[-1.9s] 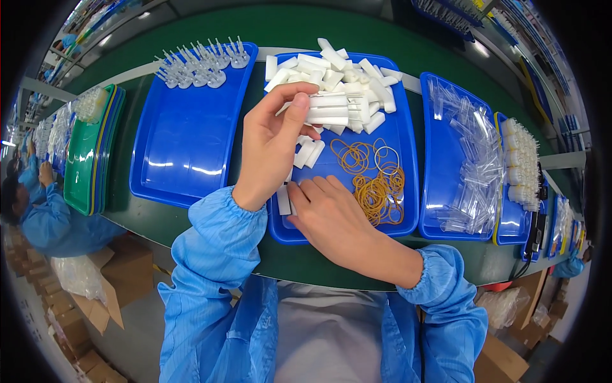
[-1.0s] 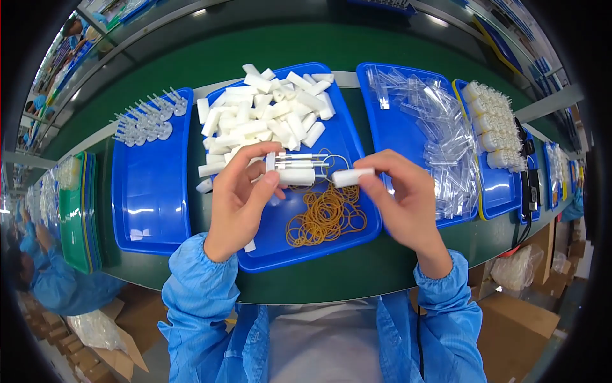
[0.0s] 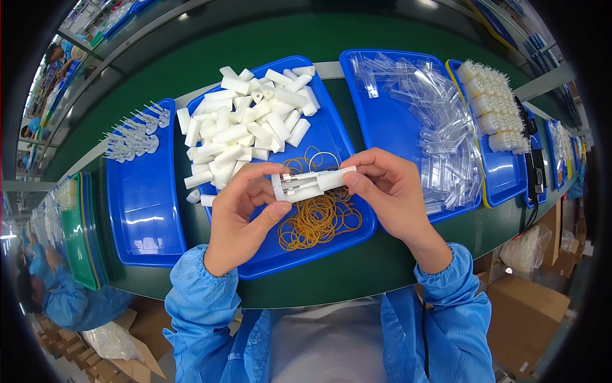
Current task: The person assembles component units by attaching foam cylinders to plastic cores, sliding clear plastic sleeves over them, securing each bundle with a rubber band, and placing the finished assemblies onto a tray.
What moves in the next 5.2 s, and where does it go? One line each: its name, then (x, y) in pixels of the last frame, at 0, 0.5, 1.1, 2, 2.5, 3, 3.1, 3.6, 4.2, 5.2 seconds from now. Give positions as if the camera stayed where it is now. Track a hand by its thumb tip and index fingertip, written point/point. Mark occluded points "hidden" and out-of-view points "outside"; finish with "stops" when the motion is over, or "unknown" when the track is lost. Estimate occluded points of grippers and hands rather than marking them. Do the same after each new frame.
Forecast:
pronged plastic core with foam cylinders: (295, 186) (297, 185) (300, 184) (238, 147) (270, 169) (289, 180) (290, 181) (297, 186) (305, 188) (210, 143)
white foam cylinder: (337, 179) (326, 181) (309, 186) hidden hidden hidden hidden hidden hidden hidden
white foam cylinder: hidden hidden hidden (247, 247) (316, 235) (347, 167) (347, 168) (339, 177) (326, 187) hidden
left hand: (290, 205)/(283, 168) (294, 207)/(285, 170) (292, 203)/(285, 168) (214, 150)/(216, 131) (258, 178)/(254, 152) (279, 199)/(274, 163) (281, 200)/(276, 164) (288, 205)/(287, 171) (296, 208)/(296, 175) (179, 148)/(193, 128)
right hand: (345, 181)/(340, 169) (344, 180)/(342, 167) (339, 189)/(332, 169) (252, 253)/(249, 240) (311, 236)/(300, 223) (361, 167)/(347, 156) (361, 167)/(347, 157) (351, 175)/(342, 166) (342, 185)/(334, 176) (276, 221)/(267, 204)

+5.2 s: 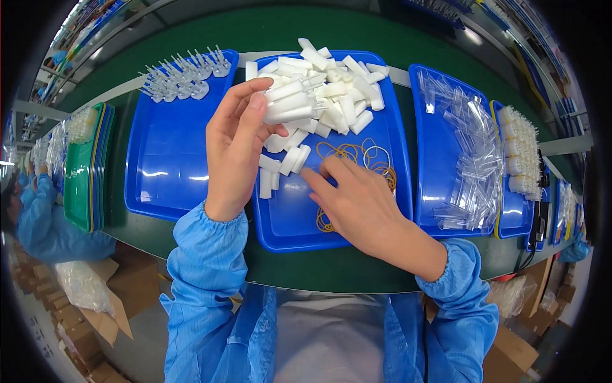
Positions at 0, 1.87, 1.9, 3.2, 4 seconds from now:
pronged plastic core with foam cylinders: (289, 101) (361, 171) (361, 172) (364, 169) (331, 139)
white foam cylinder: hidden (399, 184) (397, 185) (370, 174) hidden
left hand: (258, 95)/(272, 82) (346, 187)/(349, 154) (346, 188)/(349, 155) (350, 190)/(347, 156) (311, 137)/(318, 116)
right hand: (320, 199)/(317, 180) (410, 173)/(403, 172) (409, 175)/(402, 173) (392, 188)/(395, 175) (378, 204)/(380, 197)

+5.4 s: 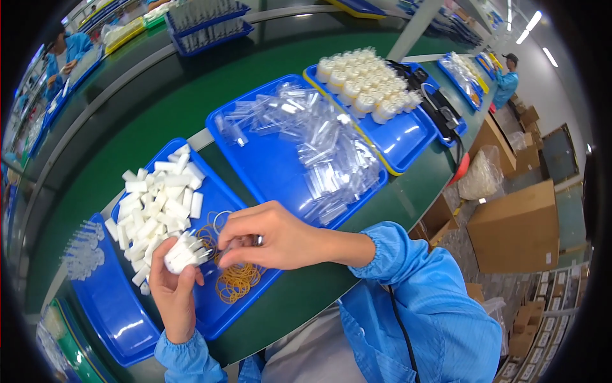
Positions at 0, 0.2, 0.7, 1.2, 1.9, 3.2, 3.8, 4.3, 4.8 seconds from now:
pronged plastic core with foam cylinders: (185, 253) (193, 253) (198, 254) (200, 255) (203, 256) stops
clear plastic sleeve: (234, 245) (231, 238) (234, 239) (235, 249) (232, 249) (229, 257) (240, 241) (238, 248) (233, 244)
left hand: (191, 265)/(175, 239) (201, 263)/(186, 238) (207, 263)/(194, 237) (193, 258)/(197, 237) (198, 259)/(200, 238) (208, 265)/(204, 241) (218, 272)/(203, 247) (218, 269)/(208, 253) (216, 265)/(208, 250)
right hand: (229, 265)/(227, 248) (240, 246)/(229, 236) (240, 241)/(233, 232) (238, 254)/(231, 239) (240, 258)/(230, 242) (240, 262)/(229, 249) (241, 242)/(233, 236) (243, 248)/(232, 236) (242, 249)/(231, 232)

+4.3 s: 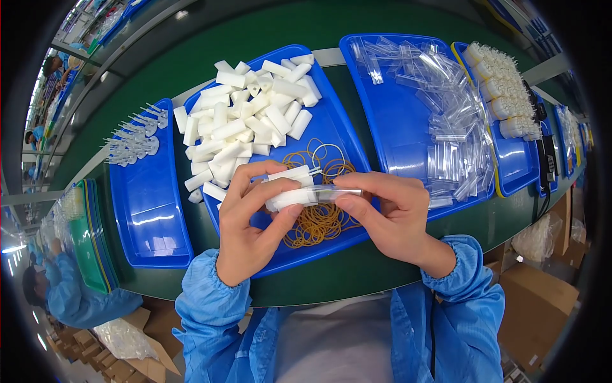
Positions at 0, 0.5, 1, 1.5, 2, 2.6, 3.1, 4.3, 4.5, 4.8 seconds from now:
clear plastic sleeve: (337, 194) (331, 187) (334, 189) (302, 198) (285, 203) (290, 200) hidden hidden hidden hidden
clear plastic sleeve: hidden hidden hidden hidden hidden (396, 172) (342, 188) (329, 192) (329, 191) (331, 188)
left hand: (298, 207)/(296, 186) (297, 201)/(295, 181) (260, 186)/(279, 157) (263, 186)/(290, 174) (265, 183)/(280, 162) (274, 186)/(287, 165) (283, 191)/(287, 172) (295, 202)/(290, 180) stops
right hand: (343, 197)/(336, 178) (339, 197)/(334, 173) (342, 205)/(340, 175) (337, 207)/(337, 176) (442, 169)/(454, 167) (403, 179)/(404, 164) (350, 194)/(339, 184) (341, 202)/(336, 177) (339, 202)/(336, 175) (337, 195)/(338, 171)

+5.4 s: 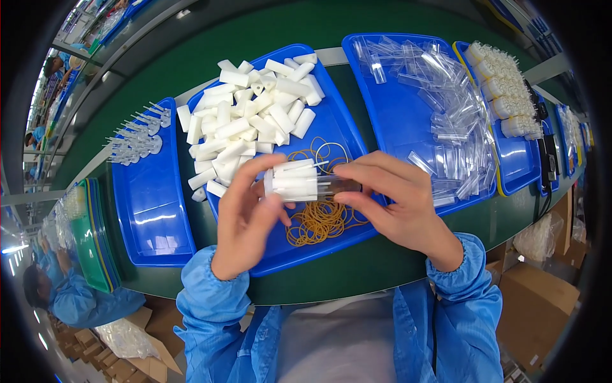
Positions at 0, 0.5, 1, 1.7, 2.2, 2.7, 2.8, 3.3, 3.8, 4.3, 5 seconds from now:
pronged plastic core with foam cylinders: (292, 182) (315, 199) (293, 189) (293, 184) (294, 189) (291, 189) (291, 189) (291, 190) (291, 189) (290, 188) (303, 193)
clear plastic sleeve: (337, 187) (320, 205) (295, 198) hidden hidden hidden hidden hidden hidden hidden hidden
clear plastic sleeve: (422, 164) (422, 164) (420, 163) (359, 181) (340, 185) (336, 191) (335, 191) (336, 187) (336, 188) (334, 192) (319, 197)
left hand: (283, 194)/(284, 163) (287, 201)/(307, 172) (270, 182)/(283, 174) (289, 195)/(297, 167) (303, 205)/(304, 177) (302, 204)/(301, 180) (303, 203)/(302, 180) (304, 205)/(303, 184) (304, 205)/(304, 185) (302, 204)/(305, 184) (271, 190)/(291, 158)
right hand: (342, 200)/(340, 172) (336, 220)/(332, 193) (418, 166)/(421, 151) (359, 185)/(355, 168) (343, 191)/(338, 172) (341, 197)/(337, 176) (340, 198)/(338, 175) (340, 192)/(336, 175) (337, 196)/(332, 175) (341, 208)/(339, 180) (342, 212)/(341, 179)

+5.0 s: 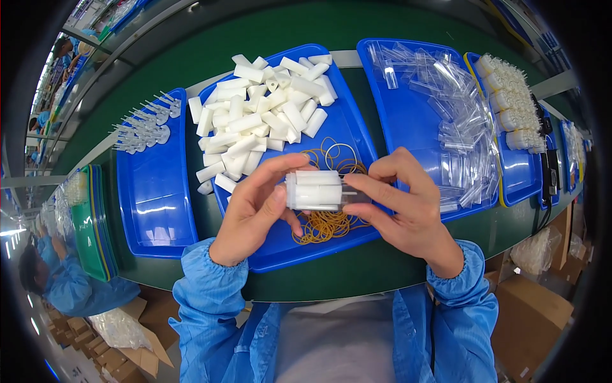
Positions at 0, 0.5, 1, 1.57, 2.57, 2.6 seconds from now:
pronged plastic core with foam cylinders: (314, 191) (312, 191) (304, 188) (301, 187) stops
clear plastic sleeve: (330, 195) (312, 195) (307, 200) hidden hidden hidden
left hand: (283, 186)/(303, 155) (274, 177)/(301, 174) (293, 188)/(306, 163) (308, 200)/(308, 168) stops
right hand: (351, 212)/(352, 180) (363, 193)/(372, 165) (455, 156)/(453, 140) (356, 202)/(357, 187) (359, 186)/(355, 172) (359, 186)/(354, 172)

